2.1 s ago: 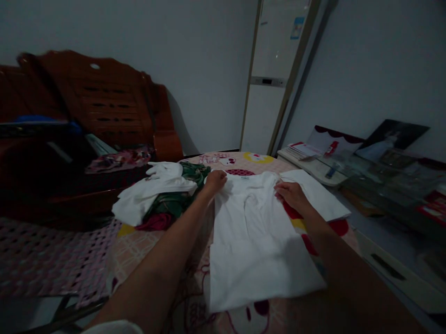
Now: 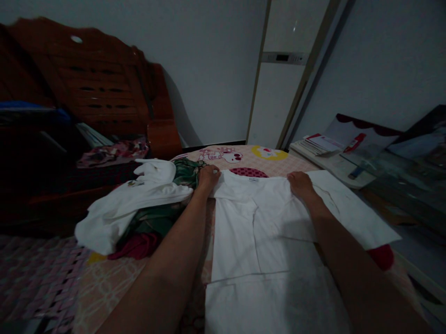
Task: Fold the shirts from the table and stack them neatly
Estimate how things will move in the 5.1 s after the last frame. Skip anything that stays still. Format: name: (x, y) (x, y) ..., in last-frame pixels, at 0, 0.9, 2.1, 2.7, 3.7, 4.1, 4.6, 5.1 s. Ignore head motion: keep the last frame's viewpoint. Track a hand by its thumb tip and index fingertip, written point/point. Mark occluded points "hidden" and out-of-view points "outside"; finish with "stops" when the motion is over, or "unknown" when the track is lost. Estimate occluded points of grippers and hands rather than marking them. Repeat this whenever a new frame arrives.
left hand: (219, 173)/(218, 171) (216, 175)/(218, 170) (212, 171)/(215, 167) (215, 172)/(221, 170) (220, 177)/(223, 171) (219, 175)/(223, 173) (209, 170)/(212, 162) (214, 173)/(213, 168)
right hand: (288, 176)/(286, 183) (276, 173)/(275, 171) (253, 204)/(246, 192) (249, 203)/(246, 196) (249, 192)/(247, 189) (259, 194)/(256, 185) (263, 200)/(258, 196) (264, 197)/(260, 197)

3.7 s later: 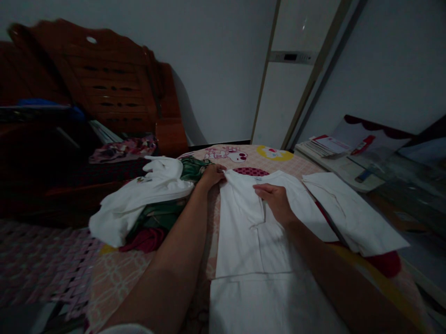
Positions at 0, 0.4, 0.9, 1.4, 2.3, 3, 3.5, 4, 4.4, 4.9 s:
left hand: (225, 176)/(227, 171) (223, 174)/(228, 172) (214, 169)/(217, 162) (219, 172)/(218, 168) (220, 175)/(225, 165) (250, 195)/(258, 191) (249, 194)/(258, 190) (251, 194)/(259, 189) (261, 204)/(267, 195) (260, 201)/(266, 194)
right hand: (254, 192)/(252, 189) (263, 194)/(261, 185) (267, 201)/(262, 196) (269, 198)/(264, 197) (271, 197)/(268, 197) (268, 220)/(261, 221) (272, 195)/(268, 197) (274, 193)/(274, 191) (276, 190)/(275, 187) (253, 231)/(258, 224)

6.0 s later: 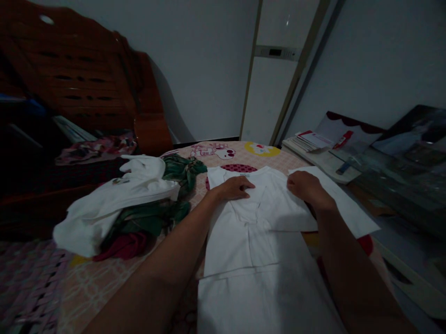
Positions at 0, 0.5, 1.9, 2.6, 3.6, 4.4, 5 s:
left hand: (248, 197)/(254, 189) (249, 197)/(255, 188) (240, 189)/(245, 180) (239, 187)/(241, 178) stops
right hand: (292, 185)/(289, 186) (298, 199)/(297, 193) (280, 187)/(279, 189) (263, 220)/(259, 215) (268, 215)/(257, 217) (259, 206)/(251, 205) (275, 177)/(273, 178)

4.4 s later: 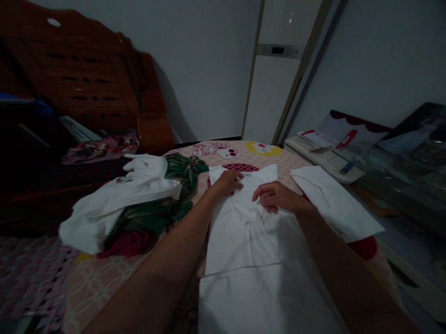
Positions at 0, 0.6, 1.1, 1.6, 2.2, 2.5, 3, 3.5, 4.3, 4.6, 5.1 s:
left hand: (240, 186)/(242, 178) (240, 186)/(242, 179) (240, 187)/(242, 179) (239, 186)/(242, 179) (229, 171)/(230, 167) (204, 159)/(206, 159) (207, 171)/(210, 168) (207, 170)/(211, 167) (227, 173)/(231, 171) (231, 177)/(236, 176) (244, 182)/(248, 181)
right hand: (261, 205)/(252, 204) (277, 177)/(275, 178) (273, 167)/(275, 172) (271, 169)/(274, 168) (274, 167)/(273, 167) (268, 174)/(267, 173) (236, 173)/(236, 176) (231, 173)/(230, 170) (241, 182)/(242, 183) (240, 197)/(239, 196) (275, 174)/(276, 174)

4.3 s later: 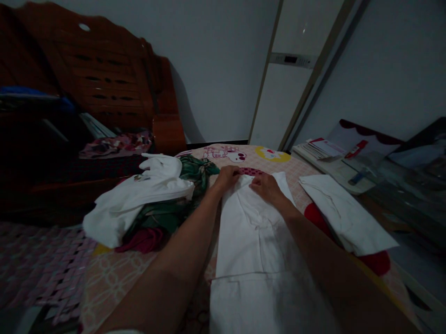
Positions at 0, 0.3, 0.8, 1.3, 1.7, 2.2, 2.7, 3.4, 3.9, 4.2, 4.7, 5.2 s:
white T-shirt: (261, 250) (259, 249) (259, 250) (259, 251) (259, 251) (259, 252) (260, 252) (260, 251) (259, 251) (259, 252) (259, 254) (267, 261)
left hand: (236, 176)/(241, 175) (241, 181)/(245, 180) (253, 186)/(257, 186) (260, 189)/(263, 188) (262, 189)/(269, 186) (260, 177)/(263, 183) (250, 190)/(253, 180) (244, 183)/(249, 175) (256, 194)/(260, 190) (257, 193)/(257, 188) (253, 194)/(257, 187) (257, 264)/(255, 261)
right hand: (251, 186)/(251, 187) (249, 201)/(248, 200) (286, 180)/(286, 181) (284, 180)/(284, 181) (284, 180)/(284, 181) (274, 178)/(272, 180) (263, 219)/(266, 216) (266, 225)/(267, 223) (264, 226)/(267, 225) (267, 194)/(267, 197) (269, 198)/(264, 197) (305, 271)/(295, 253)

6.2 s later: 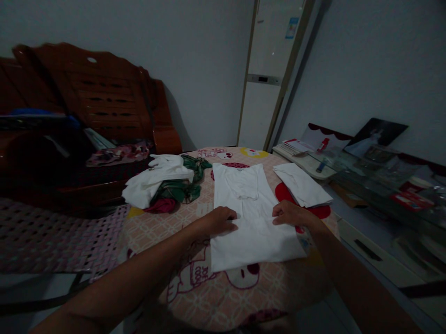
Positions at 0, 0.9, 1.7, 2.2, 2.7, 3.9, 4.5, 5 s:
white T-shirt: (249, 215) (246, 189) (243, 198) (243, 193) (243, 189) stops
left hand: (235, 227)/(234, 227) (229, 161)/(227, 162) (225, 170)/(224, 169) (229, 180)/(231, 173) (215, 192)/(210, 200) (225, 206)/(217, 205) (217, 208)/(215, 204) (240, 210)/(241, 194)
right hand: (275, 222)/(276, 221) (262, 159)/(262, 160) (254, 170)/(254, 169) (256, 182)/(254, 177) (273, 196)/(277, 202) (276, 202)/(281, 201) (276, 200)/(280, 202) (253, 197)/(252, 187)

